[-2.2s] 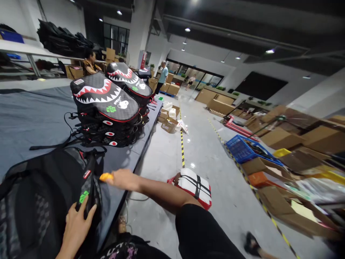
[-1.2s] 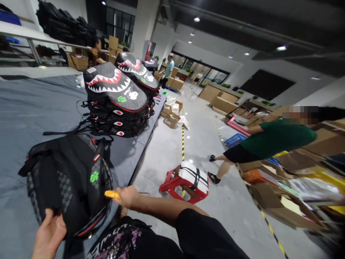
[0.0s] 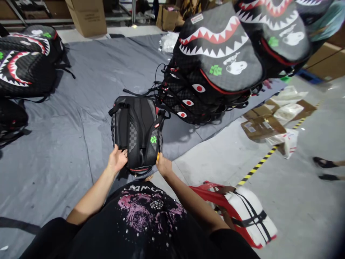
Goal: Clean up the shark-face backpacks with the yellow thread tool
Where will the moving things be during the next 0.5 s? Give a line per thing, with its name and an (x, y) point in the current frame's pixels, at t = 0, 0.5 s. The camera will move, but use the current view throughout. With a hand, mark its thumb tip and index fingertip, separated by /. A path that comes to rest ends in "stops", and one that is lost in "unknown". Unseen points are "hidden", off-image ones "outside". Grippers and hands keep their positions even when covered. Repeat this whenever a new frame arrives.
right hand: (158, 159)/(159, 157) (161, 164)/(163, 164)

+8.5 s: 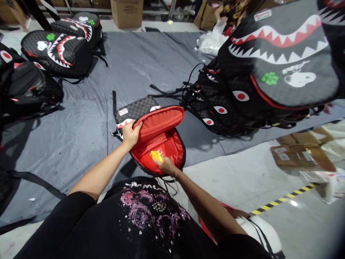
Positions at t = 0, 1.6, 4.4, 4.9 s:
yellow thread tool: hidden (198, 156) (226, 149) (202, 143)
black checkered shark-face backpack: (151, 135) (147, 142) (289, 38) (289, 38)
left hand: (141, 121)/(137, 129) (130, 148)/(118, 142) (239, 130)/(227, 131) (139, 110)/(127, 94)

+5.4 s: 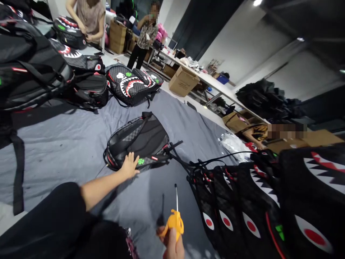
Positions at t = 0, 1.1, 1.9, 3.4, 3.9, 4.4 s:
yellow thread tool: (175, 224) (142, 192) (177, 184) outside (139, 258) (139, 241)
black checkered shark-face backpack: (138, 142) (130, 182) (132, 184) (134, 181) (136, 180) (134, 178)
left hand: (140, 170)/(138, 156) (82, 196)/(93, 200) (116, 202)/(115, 189) (97, 202)/(102, 206) (105, 194)/(116, 202) (103, 188)/(117, 199)
right hand: (170, 225)/(162, 225) (144, 190)/(148, 197) (169, 194)/(173, 201) outside outside (134, 250)/(139, 251)

